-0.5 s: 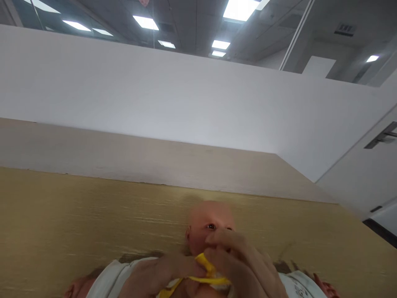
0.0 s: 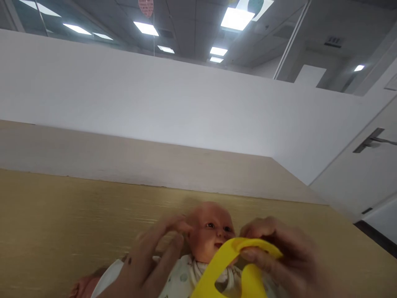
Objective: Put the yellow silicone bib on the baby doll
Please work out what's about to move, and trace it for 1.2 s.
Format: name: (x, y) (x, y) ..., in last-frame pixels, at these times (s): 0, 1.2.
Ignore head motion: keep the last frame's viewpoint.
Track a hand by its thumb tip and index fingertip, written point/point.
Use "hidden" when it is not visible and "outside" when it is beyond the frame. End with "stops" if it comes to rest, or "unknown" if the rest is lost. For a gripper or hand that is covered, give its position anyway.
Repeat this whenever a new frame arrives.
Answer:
yellow silicone bib: (226, 280) (303, 215)
left hand: (175, 235)/(180, 220) (172, 249)/(179, 246)
right hand: (246, 251)/(250, 247) (335, 156)/(340, 162)

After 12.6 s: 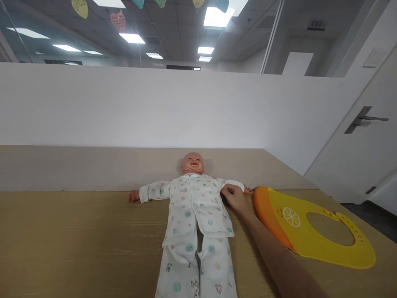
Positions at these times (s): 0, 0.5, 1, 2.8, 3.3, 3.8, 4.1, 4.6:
yellow silicone bib: (304, 225) (304, 225) (304, 225) (304, 225) (300, 225) hidden hidden (212, 255)
right hand: (223, 190)/(225, 195) (221, 196)/(221, 202) (229, 224)/(226, 226) (365, 269)/(368, 261) (331, 232)/(332, 226) outside unknown

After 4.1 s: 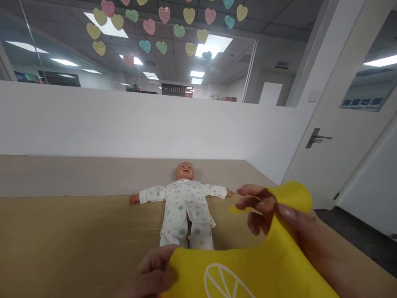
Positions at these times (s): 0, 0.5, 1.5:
yellow silicone bib: (248, 273) (196, 211) (186, 194)
left hand: (177, 278)/(187, 256) (168, 202)/(172, 191) (176, 176)/(177, 177)
right hand: (276, 203)/(260, 211) (230, 157)/(219, 158) (199, 169)/(199, 171)

